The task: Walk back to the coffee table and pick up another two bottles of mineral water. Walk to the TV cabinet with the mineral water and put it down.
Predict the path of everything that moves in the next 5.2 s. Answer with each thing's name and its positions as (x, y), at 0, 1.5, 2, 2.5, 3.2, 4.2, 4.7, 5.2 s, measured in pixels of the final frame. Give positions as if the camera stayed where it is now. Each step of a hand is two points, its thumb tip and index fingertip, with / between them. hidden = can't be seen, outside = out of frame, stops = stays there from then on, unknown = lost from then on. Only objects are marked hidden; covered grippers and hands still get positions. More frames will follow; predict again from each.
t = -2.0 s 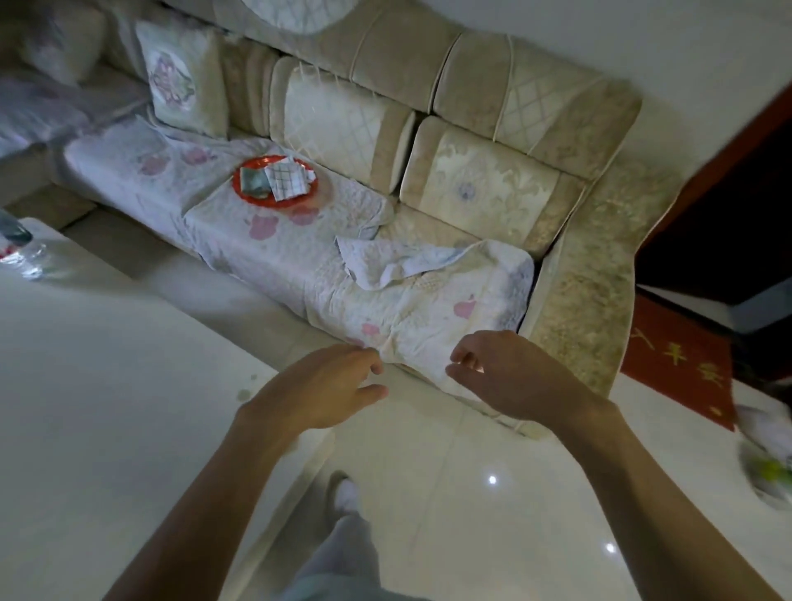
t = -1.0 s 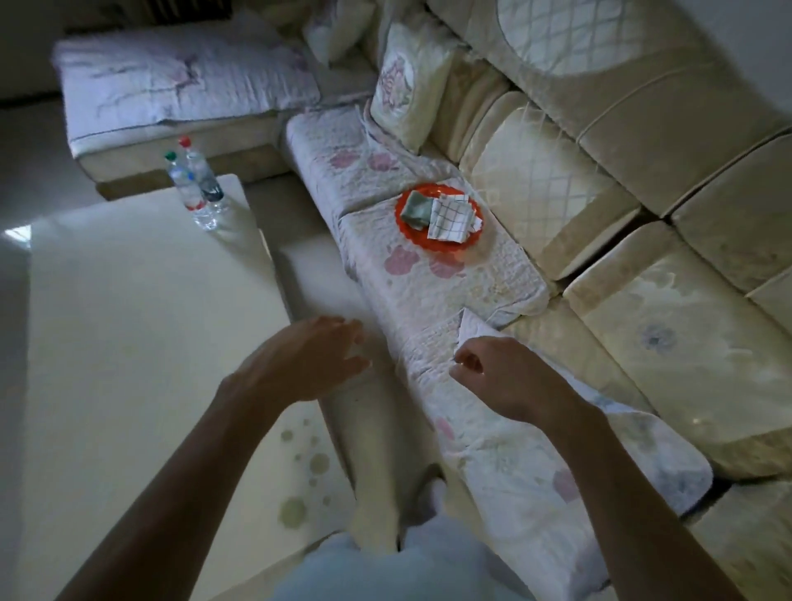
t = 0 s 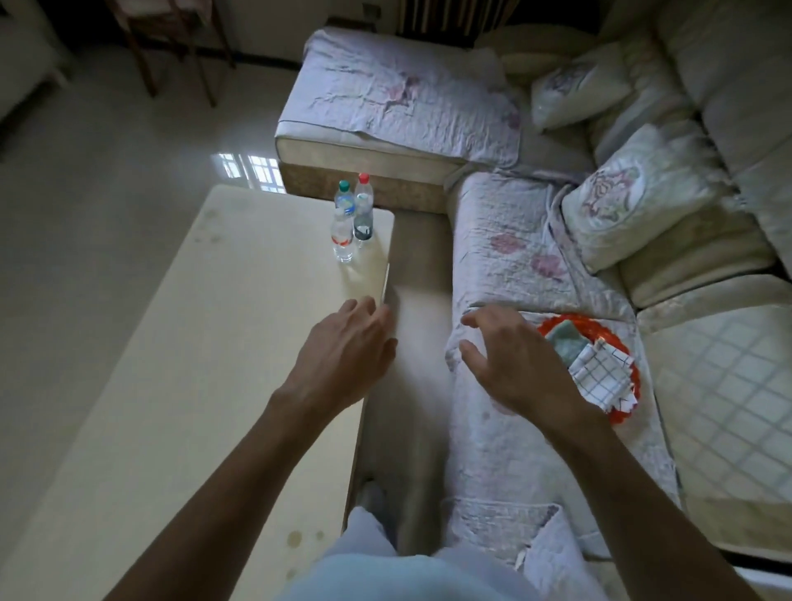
white-capped water bottle with red label: (343, 238) (343, 238) (343, 238) (344, 240) (368, 154) (449, 38) (448, 29) (415, 6)
green-label water bottle with white and green cap: (363, 224) (363, 224) (363, 224) (364, 221) (391, 134) (502, 45) (491, 34) (457, 8)
left hand: (397, 334)/(387, 320) (356, 185)/(350, 189) (346, 237)/(330, 233) (352, 233)/(335, 226) (380, 144)/(358, 134) (471, 28)/(448, 13) (469, 17)/(446, 5) outside
right hand: (459, 338)/(462, 318) (394, 174)/(394, 177) (375, 216)/(375, 206) (356, 223)/(359, 207) (378, 130)/(390, 124) (496, 33)/(511, 25) (487, 24)/(500, 17) outside

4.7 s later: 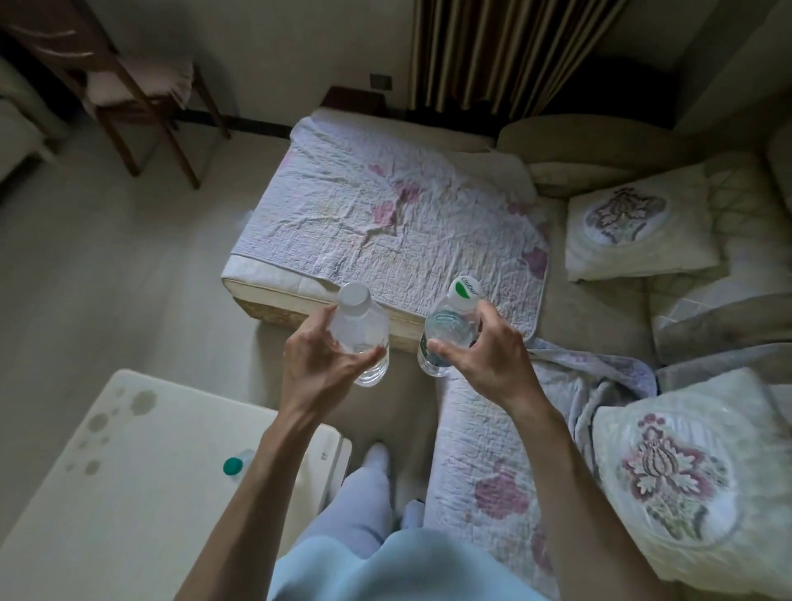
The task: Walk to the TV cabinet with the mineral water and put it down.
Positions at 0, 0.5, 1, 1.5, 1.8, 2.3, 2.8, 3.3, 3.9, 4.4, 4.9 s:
white-capped water bottle with red label: (360, 332) (319, 244) (285, 204) (210, 173) (128, 210) outside outside outside outside outside outside
green-label water bottle with white and green cap: (449, 327) (397, 242) (347, 187) (261, 158) (182, 181) (27, 189) outside outside outside outside outside
left hand: (386, 346)/(349, 308) (337, 252)/(312, 225) (306, 207)/(274, 188) (236, 170)/(201, 171) (155, 204)/(119, 210) (10, 215)/outside outside outside outside outside outside
right hand: (429, 343)/(463, 307) (378, 255)/(408, 229) (334, 198)/(349, 176) (256, 171)/(259, 148) (180, 194)/(179, 173) (22, 202)/(20, 179) outside outside outside outside outside

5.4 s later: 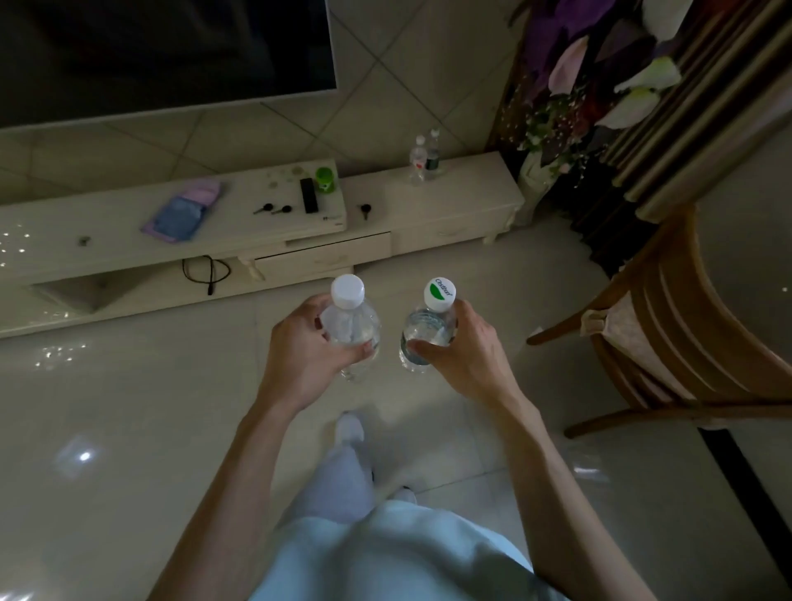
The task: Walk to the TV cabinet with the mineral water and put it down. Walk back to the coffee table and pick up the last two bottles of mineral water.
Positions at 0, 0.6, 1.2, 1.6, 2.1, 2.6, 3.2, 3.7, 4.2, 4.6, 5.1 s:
white-capped water bottle with red label: (350, 322) (350, 157) (371, 119) (404, 78) (405, 124) (417, 158) stops
green-label water bottle with white and green cap: (428, 326) (410, 177) (418, 138) (442, 95) (431, 136) (437, 167) stops
left hand: (376, 346)/(348, 299) (369, 175)/(351, 143) (386, 134)/(373, 113) (418, 92)/(400, 76) (413, 134)/(401, 124) (419, 169)/(414, 157) (424, 173)/(416, 162) (411, 155)/(408, 145) (429, 100)/(425, 104) (429, 96)/(425, 100) (451, 149)/(453, 154)
right hand: (412, 340)/(436, 305) (390, 180)/(415, 154) (402, 135)/(421, 118) (432, 94)/(444, 79) (422, 132)/(432, 125) (426, 167)/(437, 158) (427, 165)/(437, 162) (444, 152)/(451, 150) (453, 109)/(456, 113) (454, 132)/(460, 137) (452, 209)/(462, 221)

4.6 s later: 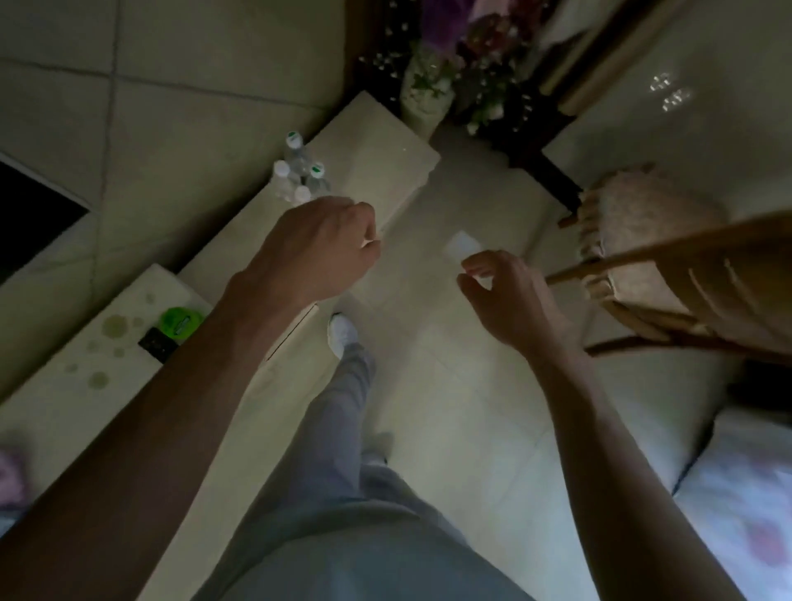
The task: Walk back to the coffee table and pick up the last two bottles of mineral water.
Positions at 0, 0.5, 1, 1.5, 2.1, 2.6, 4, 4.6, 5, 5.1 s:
left hand: (383, 236)/(369, 235) (640, 481)/(617, 455) outside/(790, 585) outside outside outside outside outside outside outside
right hand: (462, 274)/(463, 262) (662, 545)/(656, 518) outside outside outside outside outside outside outside outside

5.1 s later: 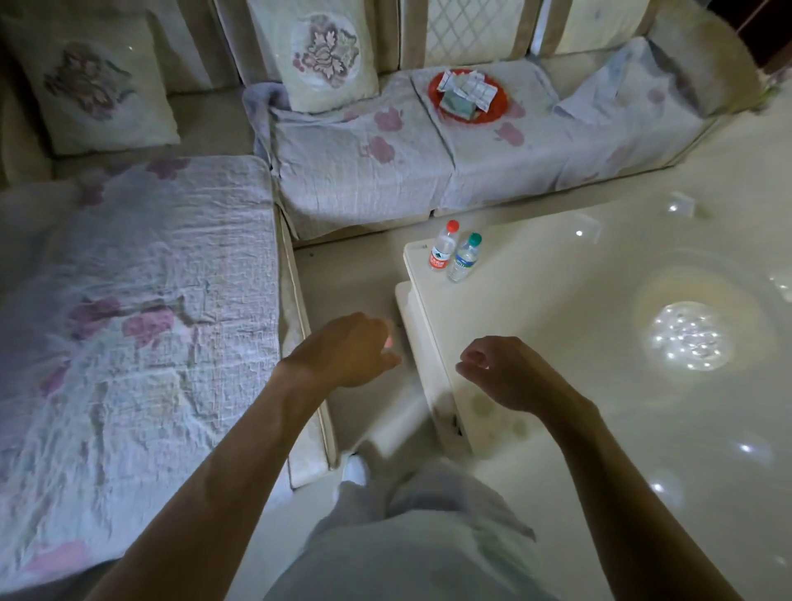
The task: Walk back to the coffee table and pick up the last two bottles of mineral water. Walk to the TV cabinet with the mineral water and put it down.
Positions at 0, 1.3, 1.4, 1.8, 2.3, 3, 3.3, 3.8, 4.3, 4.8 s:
red-capped water bottle: (443, 247) (443, 247) (443, 247) (443, 247) (444, 246) (466, 210) (500, 221) (540, 336) (607, 498) outside
teal-capped water bottle: (465, 258) (465, 258) (465, 258) (465, 258) (467, 260) (503, 247) (536, 270) (569, 420) outside outside
left hand: (402, 352)/(386, 343) (451, 192)/(440, 197) (442, 199)/(432, 203) (432, 230)/(439, 218) (444, 251)/(452, 235) (464, 211)/(477, 197) (493, 225)/(515, 208) (534, 345)/(566, 330) (583, 500)/(641, 524) outside
right hand: (458, 364)/(470, 373) (483, 221)/(487, 231) (478, 227)/(482, 235) (462, 255)/(483, 251) (453, 253)/(473, 251) (487, 231)/(519, 243) (522, 245)/(558, 271) (561, 382)/(591, 426) (560, 560)/outside outside

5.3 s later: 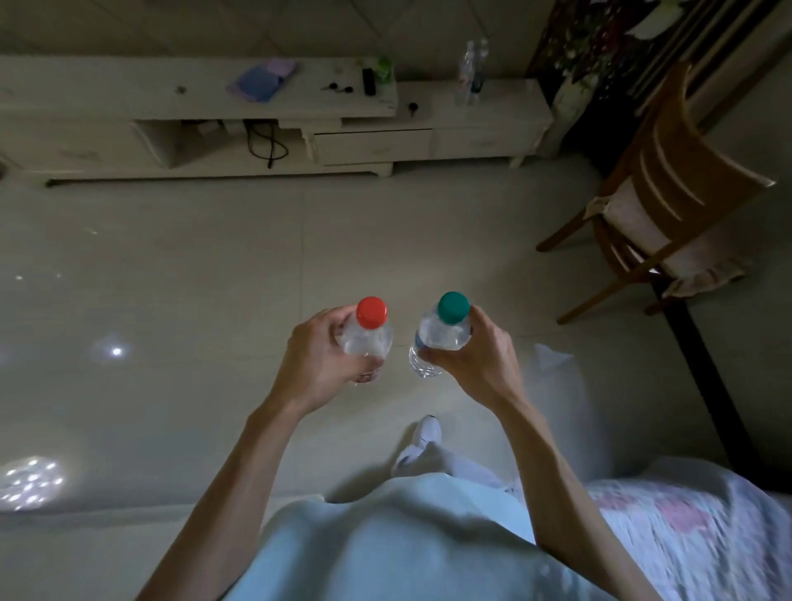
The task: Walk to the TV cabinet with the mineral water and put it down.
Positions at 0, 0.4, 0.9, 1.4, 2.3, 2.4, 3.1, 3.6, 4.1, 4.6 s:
red-capped water bottle: (366, 337) (450, 217) (451, 148) (414, 64) outside outside outside (475, 40) (475, 80) (477, 80)
teal-capped water bottle: (441, 333) (501, 223) (492, 167) (463, 71) (523, 2) (524, 3) outside (490, 38) (492, 75) (489, 82)
left hand: (383, 364)/(374, 313) (468, 243)/(459, 205) (460, 166)/(459, 142) (420, 83)/(421, 58) outside outside outside (481, 41)/(472, 39) (478, 86)/(471, 77) (478, 87)/(472, 76)
right hand: (419, 352)/(449, 311) (482, 239)/(505, 208) (476, 177)/(499, 159) (449, 80)/(471, 71) (509, 12)/(524, 2) (509, 12)/(524, 5) outside (481, 42)/(488, 42) (485, 82)/(493, 76) (482, 89)/(490, 82)

